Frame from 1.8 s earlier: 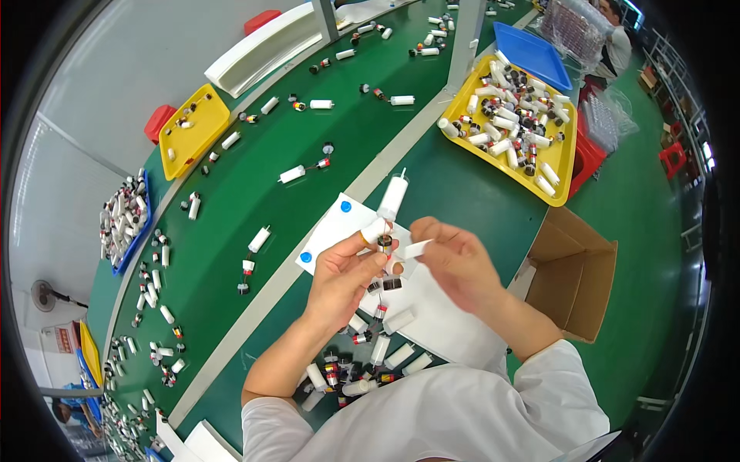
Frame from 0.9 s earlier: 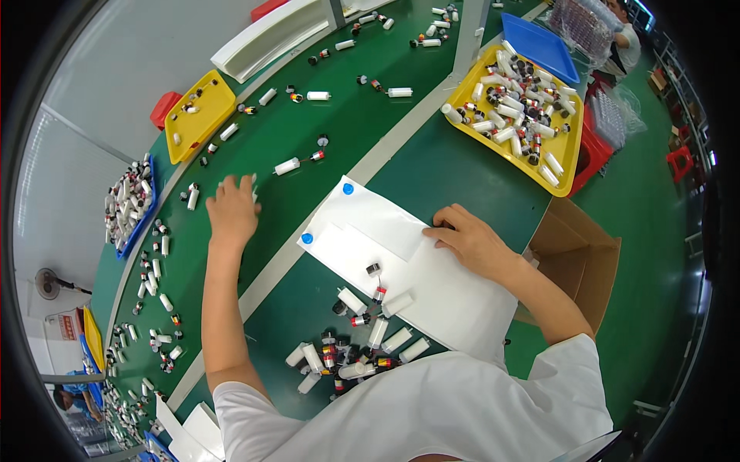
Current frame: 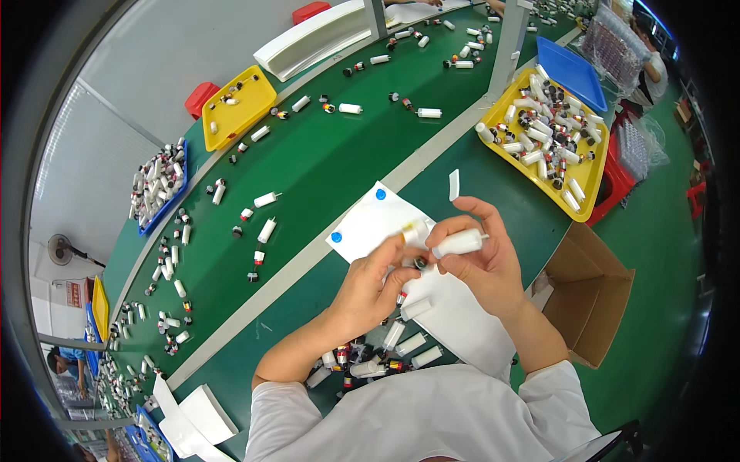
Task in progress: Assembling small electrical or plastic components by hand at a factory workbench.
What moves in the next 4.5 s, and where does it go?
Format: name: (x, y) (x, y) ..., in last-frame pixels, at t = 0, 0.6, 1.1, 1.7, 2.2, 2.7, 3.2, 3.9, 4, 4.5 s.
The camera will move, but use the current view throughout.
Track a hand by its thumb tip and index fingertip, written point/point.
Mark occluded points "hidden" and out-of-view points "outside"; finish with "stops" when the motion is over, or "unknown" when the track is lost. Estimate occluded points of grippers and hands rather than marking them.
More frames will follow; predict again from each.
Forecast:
white cylinder wired assembly: (437, 246) (405, 253) (413, 239) (417, 242) (282, 200) (225, 257) stops
white cylinder wired assembly: (378, 299) (378, 299) (378, 299) (378, 299) (378, 299) (391, 278) (381, 243) (398, 250) (400, 252) (405, 245)
small white adhesive strip: (454, 185) (431, 209) (458, 225) (434, 253) hidden hidden hidden hidden hidden hidden
small white adhesive strip: hidden hidden hidden hidden hidden hidden hidden (412, 216) (413, 214) (416, 262)
left hand: (425, 278)/(415, 238) (396, 262)/(389, 246) (414, 266)/(423, 245) (406, 264)/(410, 254) (289, 216)/(282, 199) (393, 280)/(387, 261) (383, 249)/(375, 226) (394, 267)/(395, 250) (399, 263)/(403, 249) (409, 266)/(415, 250)
right hand: (444, 262)/(456, 200) (418, 267)/(432, 222) (449, 247)/(470, 224) (413, 256)/(420, 244) (383, 230)/(377, 225) (393, 237)/(384, 229) (405, 281)/(407, 233) (415, 268)/(424, 233) (416, 267)/(425, 231) (429, 258)/(430, 265)

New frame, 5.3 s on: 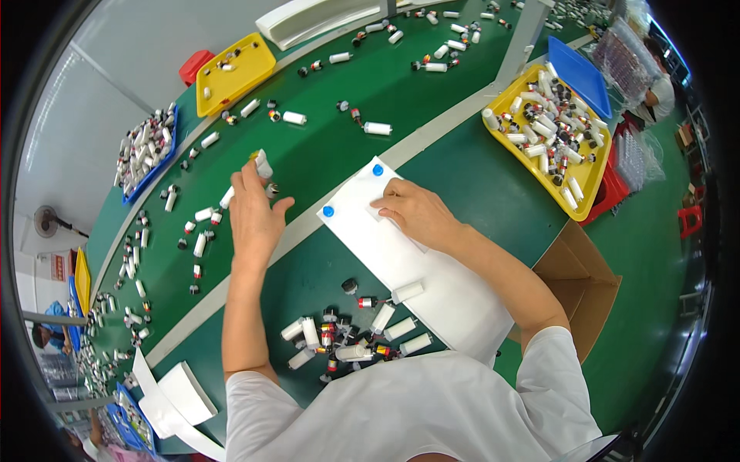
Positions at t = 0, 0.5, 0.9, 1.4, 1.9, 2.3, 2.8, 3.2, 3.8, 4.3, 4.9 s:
white cylinder wired assembly: (264, 172) (215, 229) stops
white cylinder wired assembly: (380, 315) (373, 301) (398, 201) (423, 221) (415, 235) (419, 235) (431, 221) (445, 233) (269, 137) (236, 220) (236, 220)
white cylinder wired assembly: (369, 125) (369, 125) (369, 125) (369, 125) (369, 125) (369, 125) (369, 125) (369, 125) (369, 125) (332, 150) (445, 224)
small white adhesive strip: hidden hidden hidden (457, 177) (432, 156) (485, 234) (442, 254) hidden hidden hidden hidden
left hand: (282, 201)/(261, 171) (361, 301)/(370, 284) (407, 223)/(402, 189) (412, 237)/(408, 211) (403, 236)/(420, 226) (406, 239)/(427, 223) (421, 246)/(435, 219) (427, 258)/(437, 237) (269, 175)/(269, 148) (335, 145)/(333, 145) (409, 242)/(405, 221)
right hand: (388, 213)/(381, 201) (391, 218)/(386, 213) (428, 235)/(425, 232) (439, 244)/(469, 196) (436, 223)/(435, 185) (478, 249)/(490, 237) (451, 257)/(455, 258) (430, 251)/(435, 244) (421, 239)/(416, 231) (436, 239)/(430, 232) (444, 239)/(470, 190)

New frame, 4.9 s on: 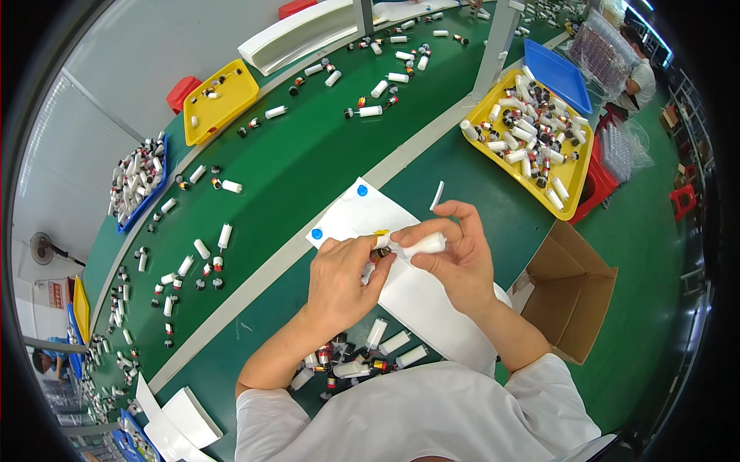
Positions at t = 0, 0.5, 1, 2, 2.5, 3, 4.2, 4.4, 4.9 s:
white cylinder wired assembly: (400, 246) (394, 243) (402, 235) (266, 214) stops
white cylinder wired assembly: hidden hidden hidden hidden (379, 267) (447, 224) (420, 234) (411, 222) (418, 245)
small white adhesive strip: (437, 195) (439, 171) (408, 268) hidden hidden hidden hidden hidden hidden
small white adhesive strip: hidden hidden hidden hidden (426, 233) (462, 187) (442, 171) (415, 262) hidden
left hand: (385, 261)/(379, 242) (386, 258)/(398, 238) (404, 268)/(408, 245) (326, 272)/(315, 249) (383, 295)/(386, 275) (413, 265)/(407, 241) (410, 274)/(421, 252) (412, 272)/(413, 242) (405, 276)/(410, 259)
right hand: (414, 257)/(435, 208) (416, 250)/(430, 187) (421, 276)/(425, 274) (406, 259)/(404, 252) (437, 235)/(438, 229) (451, 244)/(466, 199) (427, 228)/(448, 191) (420, 269)/(429, 263) (410, 270)/(420, 254)

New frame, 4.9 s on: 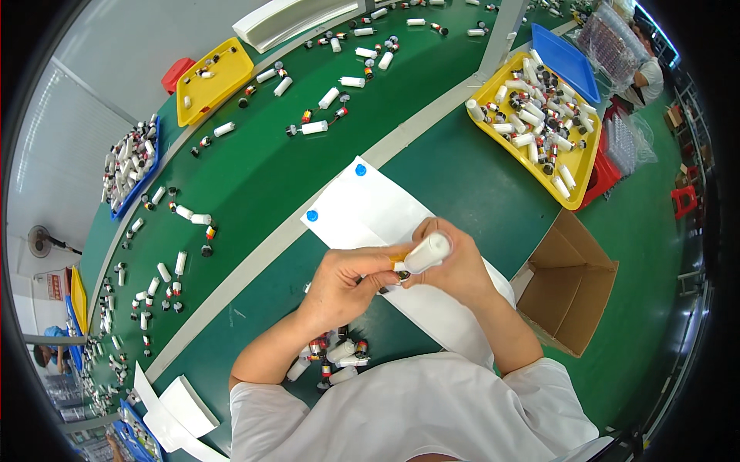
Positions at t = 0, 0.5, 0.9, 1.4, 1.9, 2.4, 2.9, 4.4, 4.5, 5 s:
white cylinder wired assembly: (414, 261) (185, 194) stops
white cylinder wired assembly: hidden (330, 298) (345, 280) (324, 233) (350, 230) (335, 242) (344, 267) (332, 225) (278, 203) (193, 204)
white cylinder wired assembly: (313, 127) (313, 127) (313, 127) (313, 127) (313, 127) (313, 127) (313, 127) (313, 127) (313, 127) (278, 160)
left hand: (398, 281)/(404, 261) (315, 266)/(301, 237) (350, 291)/(346, 271) (347, 244)/(331, 211) (357, 239)/(351, 222) (359, 240)/(335, 196) (356, 248)/(348, 229) (331, 235)/(318, 215) (278, 221)/(252, 199) (271, 171)/(271, 152)
right hand: (405, 274)/(417, 255) (375, 233)/(365, 217) (351, 209)/(344, 203) (382, 210)/(382, 208) (363, 189)/(372, 186) (369, 271)/(382, 194) (379, 259)/(387, 202) (394, 228)/(400, 218) (397, 215)/(394, 204) (394, 204)/(392, 201)

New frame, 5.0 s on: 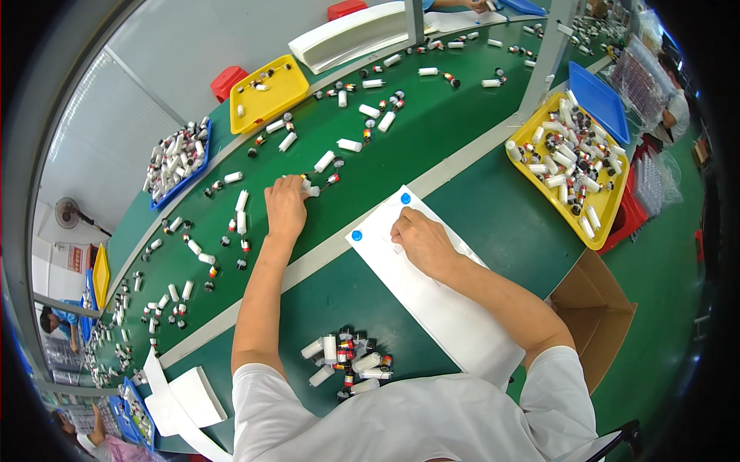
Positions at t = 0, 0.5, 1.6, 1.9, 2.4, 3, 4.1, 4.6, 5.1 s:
white cylinder wired assembly: (309, 191) (425, 214) (433, 224) (411, 228) (417, 246) (278, 252) stops
white cylinder wired assembly: (320, 165) (320, 165) (320, 165) (320, 165) (320, 165) (320, 165) (446, 229) (446, 241) (440, 219)
small white adhesive strip: hidden (414, 181) (462, 173) (453, 209) hidden hidden hidden hidden hidden
small white adhesive strip: hidden hidden hidden hidden hidden hidden (474, 164) (453, 182) (431, 253)
left hand: (303, 197)/(304, 181) (401, 237)/(400, 219) (411, 246)/(420, 234) (413, 258)/(423, 242) (419, 264)/(425, 253) (279, 219)/(273, 201) (424, 249)/(427, 227) (436, 265)/(446, 253) (428, 260)/(434, 239)
right hand: (404, 238)/(402, 235) (414, 246)/(414, 197) (438, 237)/(461, 186) (447, 227)/(459, 214) (425, 255)/(433, 256) (422, 254)/(423, 249) (447, 238)/(478, 182) (449, 222)/(467, 195) (439, 254)/(441, 251)

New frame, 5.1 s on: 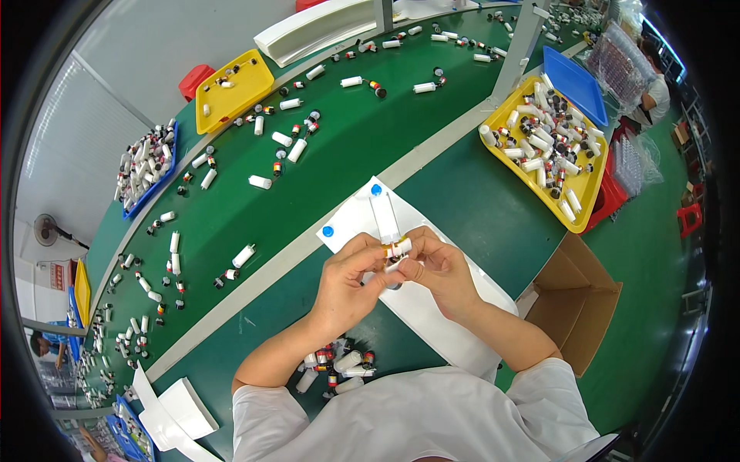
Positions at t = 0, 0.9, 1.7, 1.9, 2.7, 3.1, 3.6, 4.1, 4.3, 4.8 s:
white cylinder wired assembly: (392, 243) (195, 281) stops
white cylinder wired assembly: (264, 180) (258, 177) (400, 251) (395, 252) (399, 259) (378, 277) (239, 260) stops
white cylinder wired assembly: (299, 146) (299, 146) (299, 146) (299, 146) (299, 146) (299, 146) (299, 146) (350, 215) (391, 233) (415, 236)
small white adhesive strip: hidden hidden (406, 200) (400, 220) (407, 275) hidden hidden hidden hidden hidden
small white adhesive strip: hidden hidden hidden hidden hidden hidden hidden (419, 219) (411, 178) (441, 172)
left hand: (391, 272)/(397, 250) (262, 189)/(258, 172) (380, 258)/(373, 242) (382, 257)/(371, 237) (400, 280)/(403, 264) (388, 282)/(389, 268) (259, 211)/(241, 194) (340, 222)/(331, 195) (391, 255)/(379, 221) (404, 263)/(397, 237)
right hand: (401, 267)/(405, 262) (403, 268)/(402, 267) (408, 268)/(418, 216) (415, 263)/(415, 230) (422, 276)/(423, 280) (395, 273)/(405, 264) (416, 285)/(412, 278) (421, 244)/(428, 215) (401, 265)/(421, 195) (432, 238)/(451, 183)

